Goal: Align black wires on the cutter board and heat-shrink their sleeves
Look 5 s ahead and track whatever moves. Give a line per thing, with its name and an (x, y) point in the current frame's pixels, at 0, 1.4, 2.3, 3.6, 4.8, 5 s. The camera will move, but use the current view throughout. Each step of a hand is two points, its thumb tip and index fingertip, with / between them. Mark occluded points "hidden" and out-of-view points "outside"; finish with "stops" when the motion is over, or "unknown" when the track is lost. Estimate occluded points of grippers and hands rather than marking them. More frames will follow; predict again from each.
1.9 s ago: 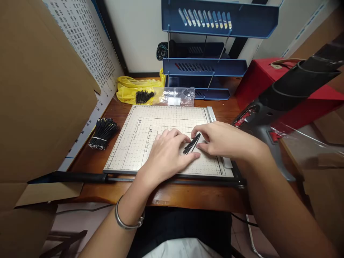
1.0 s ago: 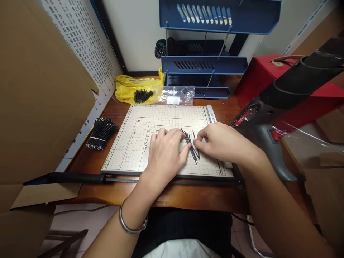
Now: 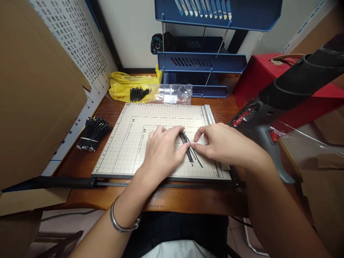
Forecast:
small bunch of black wires: (190, 148) (185, 153) (186, 152) (186, 150) (184, 146) (185, 145)
left hand: (187, 143)/(184, 131) (180, 149)/(179, 152) (183, 147)/(183, 132) (180, 148)/(180, 133) (181, 149)/(184, 137) (183, 148)/(182, 145)
right hand: (194, 144)/(196, 143) (188, 150)/(196, 155) (197, 171)/(203, 169) (191, 157)/(197, 156) (197, 147)/(199, 152) (197, 145)/(197, 150)

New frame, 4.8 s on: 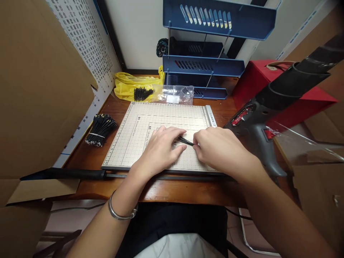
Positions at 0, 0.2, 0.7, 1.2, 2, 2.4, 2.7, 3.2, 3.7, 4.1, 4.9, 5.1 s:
small bunch of black wires: (188, 142) (188, 141) (190, 141) (191, 135) (191, 147) (194, 144) (192, 148) stops
left hand: (185, 145)/(187, 134) (187, 144)/(186, 141) (188, 142)/(183, 141) (199, 142)/(194, 139) (198, 142)/(191, 160) (201, 140)/(194, 151) (199, 142)/(198, 153) (198, 142)/(196, 127) (198, 141)/(195, 126) (196, 141)/(194, 127) (197, 142)/(191, 123) (197, 143)/(193, 125)
right hand: (199, 143)/(200, 147) (199, 141)/(199, 146) (194, 144)/(195, 146) (196, 140)/(195, 146) (190, 152)/(186, 165) (193, 149)/(195, 167) (189, 152)/(188, 168) (188, 150)/(187, 167) (190, 149)/(185, 165) (190, 148)/(182, 163) (190, 146)/(183, 159) (192, 145)/(183, 159)

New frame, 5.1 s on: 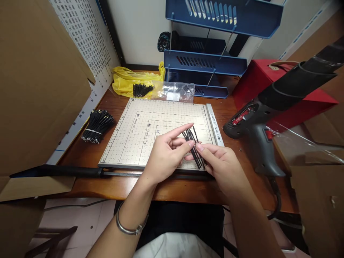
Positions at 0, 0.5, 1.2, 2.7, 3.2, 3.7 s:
small bunch of black wires: (194, 148) (193, 150) (192, 151) (194, 152) (192, 151) (197, 95)
left hand: (198, 142)/(194, 124) (200, 143)/(197, 127) (199, 143)/(196, 128) (193, 133)/(189, 141) (191, 132)/(188, 139) (191, 133)/(193, 143)
right hand: (193, 144)/(184, 158) (188, 150)/(181, 161) (188, 153)/(181, 168) (188, 155)/(187, 172) (187, 155)/(189, 172) (201, 99)/(202, 99)

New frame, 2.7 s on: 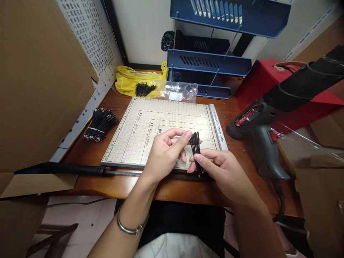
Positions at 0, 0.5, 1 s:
small bunch of black wires: (197, 152) (195, 151) (200, 95)
right hand: (191, 155)/(190, 173) (191, 155)/(192, 173) (204, 99)/(204, 99)

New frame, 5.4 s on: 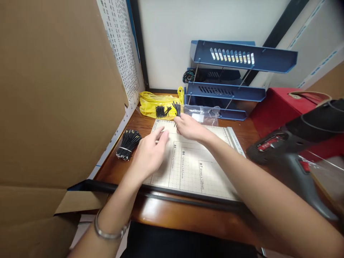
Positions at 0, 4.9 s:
thicker bunch of black wires: (177, 113) (219, 152)
left hand: (168, 133)/(169, 132) (218, 156)/(219, 152)

